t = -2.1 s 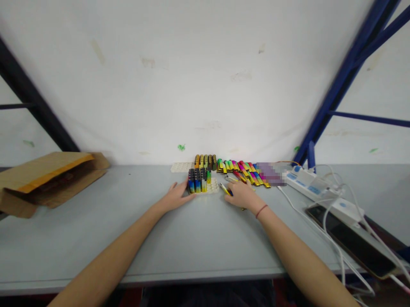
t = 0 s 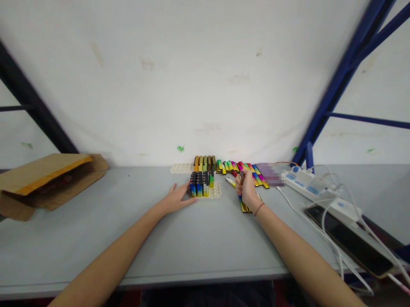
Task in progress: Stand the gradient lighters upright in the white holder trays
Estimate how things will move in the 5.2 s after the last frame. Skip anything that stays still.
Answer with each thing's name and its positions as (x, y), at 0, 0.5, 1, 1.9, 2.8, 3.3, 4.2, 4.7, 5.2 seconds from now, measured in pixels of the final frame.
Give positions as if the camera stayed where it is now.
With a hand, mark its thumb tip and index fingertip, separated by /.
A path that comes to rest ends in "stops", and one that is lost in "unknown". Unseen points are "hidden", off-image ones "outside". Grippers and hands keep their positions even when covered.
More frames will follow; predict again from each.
silver-gold gradient lighter: (242, 180) (239, 179) (231, 174) (215, 187) stops
blue gradient lighter: (243, 205) (243, 205) hidden hidden (236, 200) (229, 186) (234, 182) stops
right hand: (242, 169)/(242, 181) (240, 170)/(240, 183) (228, 172)/(227, 176) (218, 186)/(211, 181) (232, 203)/(236, 194) (226, 180)/(227, 182) (234, 175)/(234, 185) stops

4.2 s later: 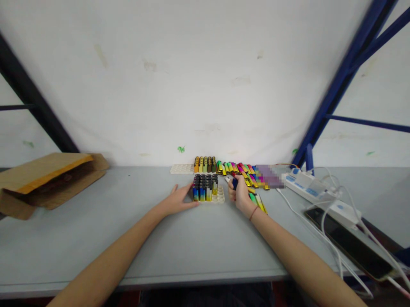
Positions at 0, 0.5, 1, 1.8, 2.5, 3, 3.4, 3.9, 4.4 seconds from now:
blue gradient lighter: (234, 183) (236, 184) (236, 184) (217, 187) (215, 191) stops
magenta gradient lighter: (248, 206) (248, 206) (248, 206) (248, 206) (248, 206) (247, 205) (250, 208) (236, 188) (233, 178)
right hand: (234, 176)/(234, 186) (236, 176)/(234, 185) (236, 177)/(235, 185) (221, 180)/(218, 180) (238, 178)/(233, 177) (245, 199)/(246, 198) (243, 202)/(245, 200) (231, 183)/(232, 186) (230, 176)/(229, 176)

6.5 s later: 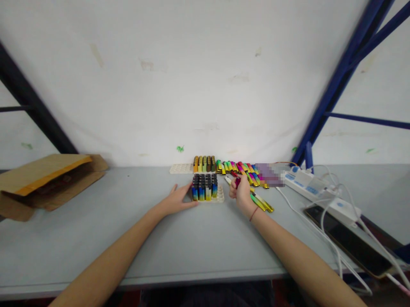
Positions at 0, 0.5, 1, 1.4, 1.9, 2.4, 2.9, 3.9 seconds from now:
magenta gradient lighter: (238, 182) (228, 179) (215, 192) stops
green gradient lighter: (258, 202) (258, 202) (258, 202) (258, 202) (258, 202) (253, 198) (239, 173) (239, 183)
right hand: (238, 173)/(236, 185) (225, 176)/(226, 177) (215, 193)/(215, 188) (216, 195)/(213, 190) (254, 195)/(257, 194) (248, 194)/(250, 192) (237, 177)/(236, 175) (237, 175)/(237, 184)

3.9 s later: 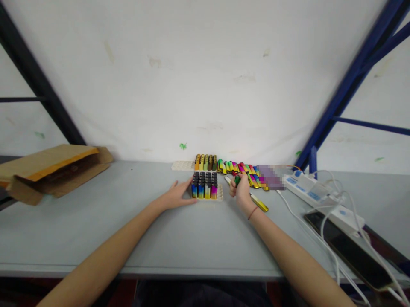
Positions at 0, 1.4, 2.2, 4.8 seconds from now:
green gradient lighter: (237, 181) hidden (220, 180) (219, 180)

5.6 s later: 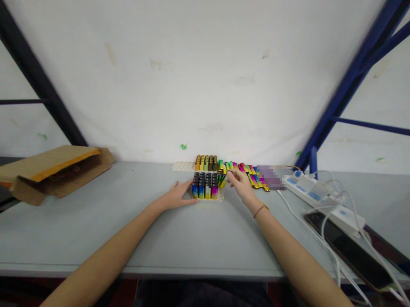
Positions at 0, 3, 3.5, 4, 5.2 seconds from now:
silver-yellow gradient lighter: hidden hidden hidden (234, 174) (221, 186)

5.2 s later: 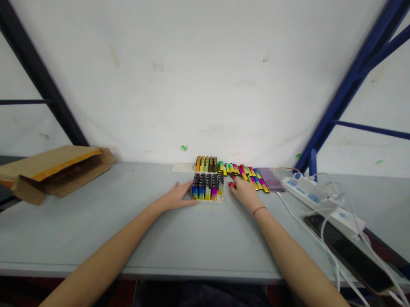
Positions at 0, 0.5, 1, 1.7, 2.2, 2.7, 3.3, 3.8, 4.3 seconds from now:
red gradient lighter: (232, 184) (231, 179) (243, 178) (245, 179) (245, 179) (236, 175) (221, 191) stops
right hand: (233, 185)/(234, 185) (229, 179)/(230, 183) (245, 168)/(242, 180) (248, 170)/(245, 180) (247, 171)/(244, 181) (235, 171)/(233, 177) (221, 186)/(220, 182) (240, 180)/(239, 176) (234, 184)/(233, 184)

